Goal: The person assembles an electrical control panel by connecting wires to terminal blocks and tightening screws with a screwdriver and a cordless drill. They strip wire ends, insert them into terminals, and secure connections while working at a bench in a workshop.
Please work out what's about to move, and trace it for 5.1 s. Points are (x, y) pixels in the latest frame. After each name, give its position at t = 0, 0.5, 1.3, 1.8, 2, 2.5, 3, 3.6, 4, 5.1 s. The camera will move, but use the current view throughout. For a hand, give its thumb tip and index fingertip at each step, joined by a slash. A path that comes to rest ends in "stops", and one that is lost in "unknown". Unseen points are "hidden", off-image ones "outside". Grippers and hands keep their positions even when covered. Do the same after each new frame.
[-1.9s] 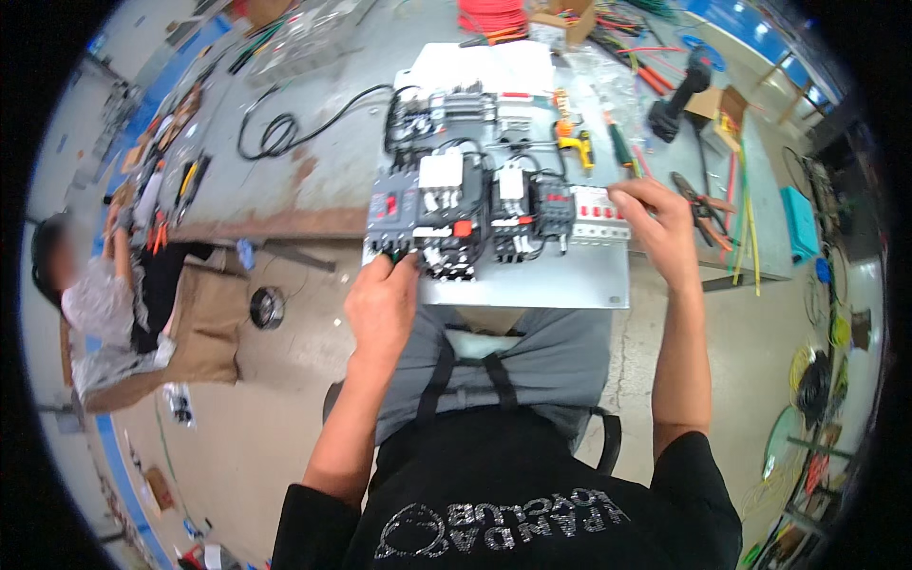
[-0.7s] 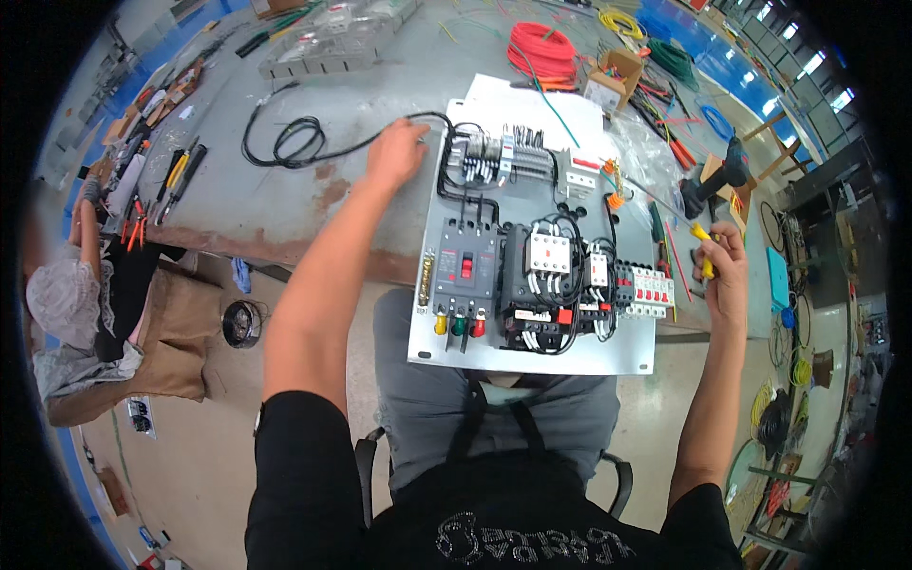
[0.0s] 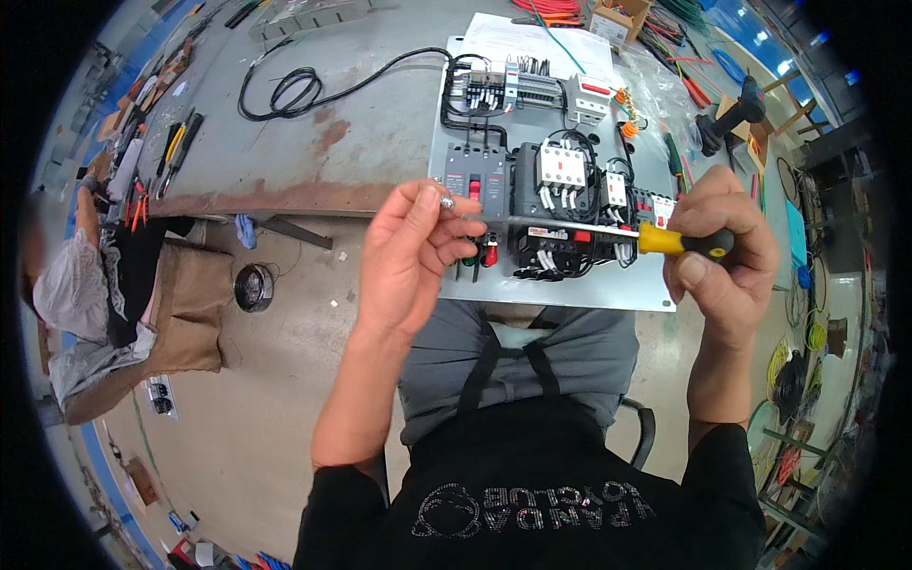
yellow and black T-handle screwdriver: (648, 238) (649, 290) (574, 289) (499, 300) (490, 299) (509, 200) (523, 158) (505, 192) (515, 179) (537, 216)
small silver screw: (446, 202) (458, 234) (502, 268) hidden hidden hidden hidden hidden hidden hidden
left hand: (423, 189)/(443, 191) (429, 228)/(446, 224) (478, 265)/(482, 234) (488, 258)/(491, 241) (490, 259)/(494, 245) (492, 263)/(462, 202) (520, 212)/(518, 196) (511, 211)/(514, 208) (513, 218)/(518, 210) (529, 223)/(530, 220)
right hand: (684, 265)/(682, 219) (654, 306)/(656, 251) (572, 301)/(565, 269) (541, 336)/(528, 313) (532, 347)/(522, 323) (510, 221)/(523, 202) (499, 193)/(506, 174) (554, 219)/(558, 184) (526, 182)/(522, 140) (575, 219)/(535, 178)

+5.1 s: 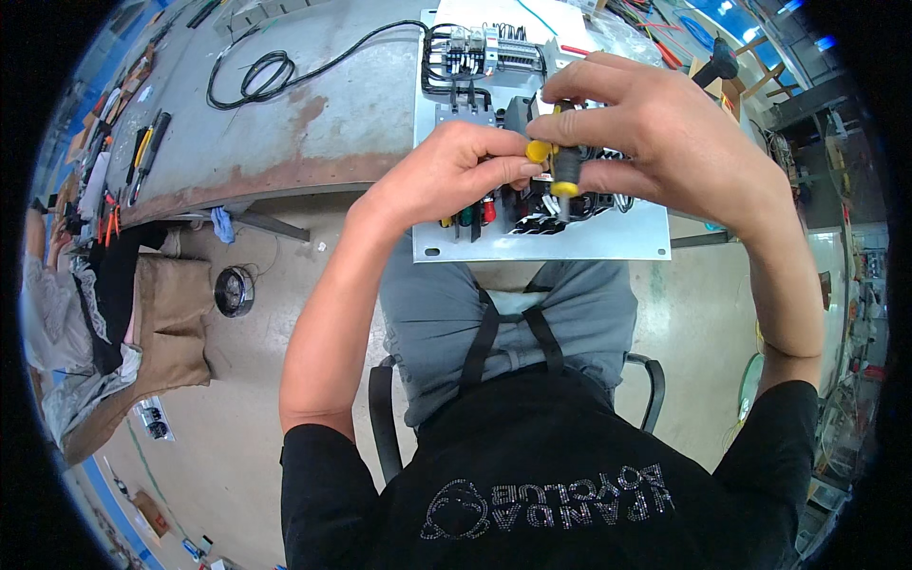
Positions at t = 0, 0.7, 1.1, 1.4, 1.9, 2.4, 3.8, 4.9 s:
yellow and black T-handle screwdriver: (549, 154) (495, 107) (469, 98) (486, 87) (493, 113) (499, 139) (487, 150) (452, 140)
left hand: (533, 170)/(530, 170) (506, 170)/(511, 170) (482, 218)/(472, 148) (481, 214)/(471, 150) (493, 176)/(484, 159) (471, 173)/(476, 163) (500, 167)/(486, 169) (484, 178)/(482, 185)
right hand: (585, 155)/(545, 115) (495, 124)/(524, 132) (470, 120)/(493, 115) (501, 106)/(473, 61) (456, 118)/(487, 87) (545, 219)/(553, 172) (486, 129)/(509, 105) (584, 151)/(562, 111)

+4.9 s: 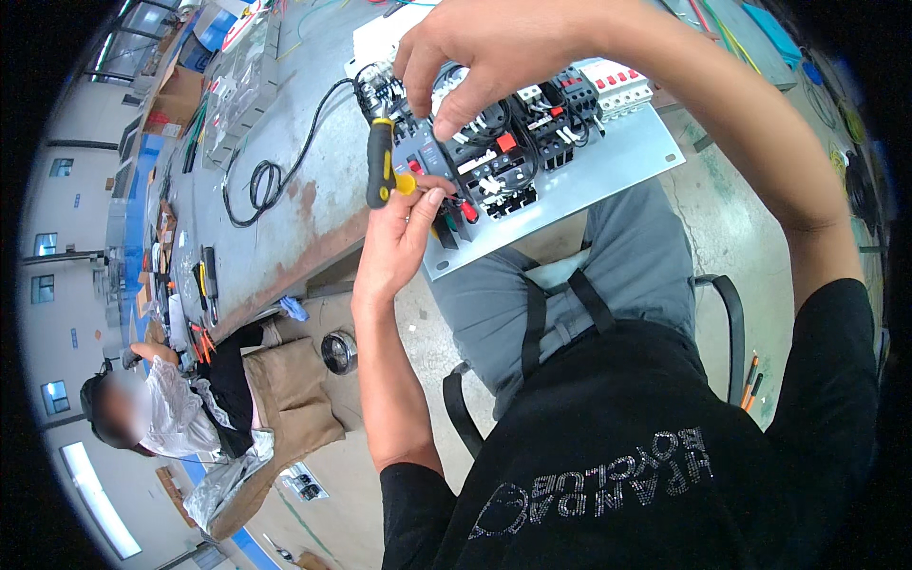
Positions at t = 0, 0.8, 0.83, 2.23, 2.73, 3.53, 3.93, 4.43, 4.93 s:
yellow and black T-handle screwdriver: (395, 177) (412, 153) (411, 153) (421, 148) (397, 151) (410, 165) (429, 170) (409, 170) (406, 161)
left hand: (437, 191)/(445, 195) (434, 178)/(434, 181) (433, 178)/(434, 181) (442, 183)/(449, 177) (436, 184)/(443, 178) (474, 214)/(432, 175) (471, 214)/(432, 174) (476, 216)/(440, 175) (470, 217)/(444, 175)
right hand: (453, 139)/(429, 111) (419, 154)/(375, 140) (429, 157)/(380, 145) (431, 111)/(347, 120) (403, 150)/(421, 102) (422, 189)/(396, 151) (383, 171)/(406, 124) (391, 154)/(354, 155) (393, 141)/(402, 108)

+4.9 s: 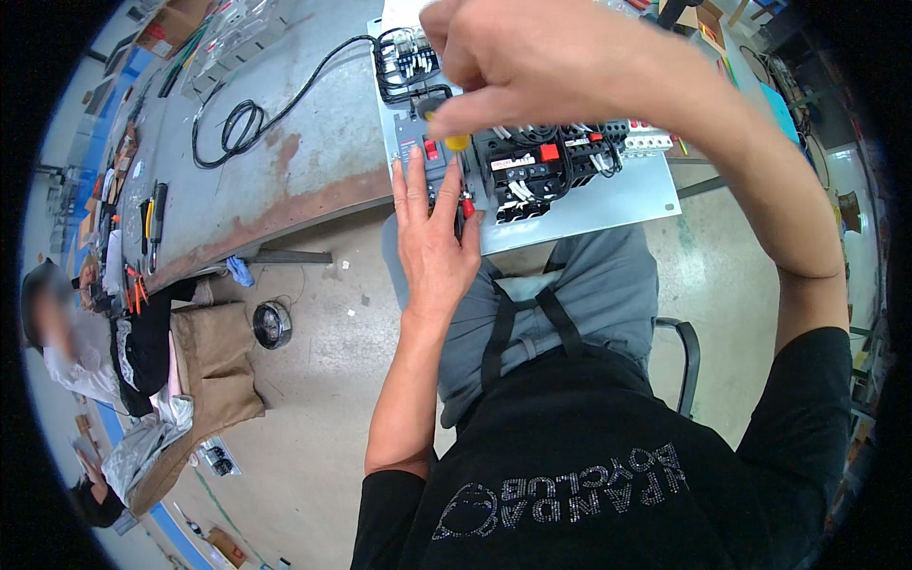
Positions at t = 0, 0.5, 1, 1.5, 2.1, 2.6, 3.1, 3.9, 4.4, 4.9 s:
yellow and black T-handle screwdriver: (452, 135) (477, 152) (419, 113) (461, 136) (464, 148) (444, 133) (450, 140) (452, 123) (452, 151) (476, 146)
right hand: (450, 109)/(465, 77) (487, 116)/(449, 109) (427, 141)/(458, 108) (497, 105)/(454, 76) (513, 125)/(456, 116) (428, 148)/(514, 130) (495, 109)/(443, 101) (469, 156)/(523, 117) (470, 156)/(435, 137) (531, 188)/(456, 149)

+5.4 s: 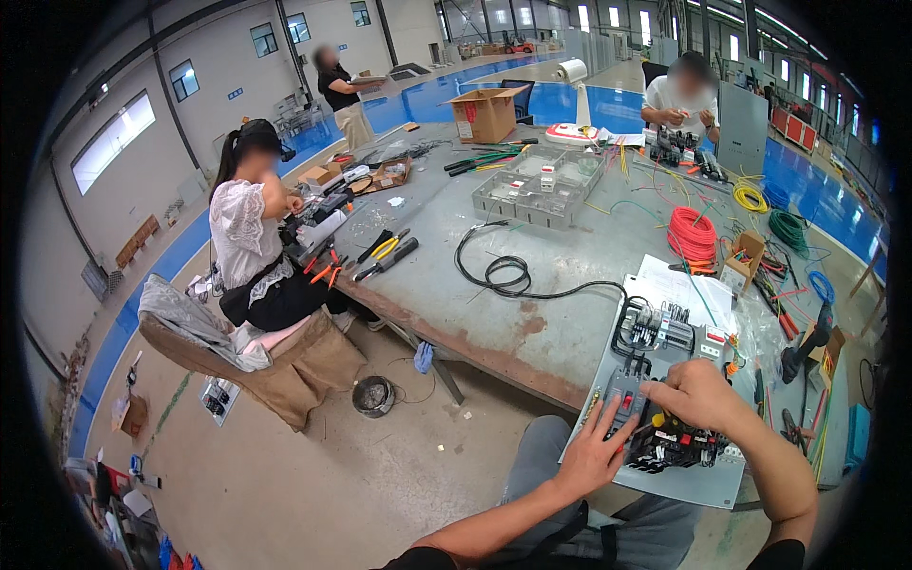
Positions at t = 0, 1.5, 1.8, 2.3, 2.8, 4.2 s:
yellow and black T-handle screwdriver: (657, 418) (657, 414) (642, 405) (642, 413) (643, 411) (645, 405)
right hand: (645, 393)/(672, 403) (651, 423)/(662, 398) (641, 415)/(632, 384) (640, 421)/(630, 417) (648, 396)/(643, 390) (658, 375)/(660, 368)

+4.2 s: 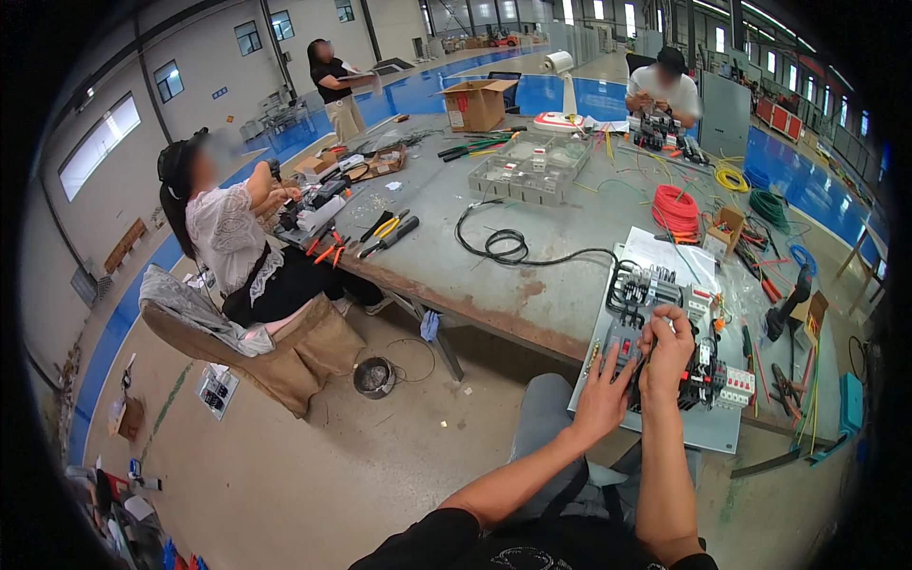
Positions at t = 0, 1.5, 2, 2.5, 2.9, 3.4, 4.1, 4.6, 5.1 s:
yellow and black T-handle screwdriver: (646, 346) (637, 341) (722, 413) (727, 439) (717, 433) (713, 434) (709, 439) (696, 442) (683, 446)
electrical control panel: (661, 346) (661, 346) (661, 346) (658, 354) (657, 368) (655, 368) (654, 364) (627, 364) (626, 370)
left hand: (622, 393)/(633, 357) (624, 390)/(629, 359) (565, 410)/(559, 396) (585, 406)/(581, 391) (585, 415)/(585, 399) (582, 423)/(588, 406) (581, 427)/(586, 407) (562, 417)/(569, 396) (544, 409)/(551, 387)
right hand: (654, 318)/(656, 312) (646, 309)/(641, 304) (707, 371)/(705, 370) (668, 444)/(679, 420) (655, 445)/(666, 415) (652, 448)/(665, 426) (646, 454)/(661, 423) (641, 446)/(653, 420) (637, 451)/(646, 425)

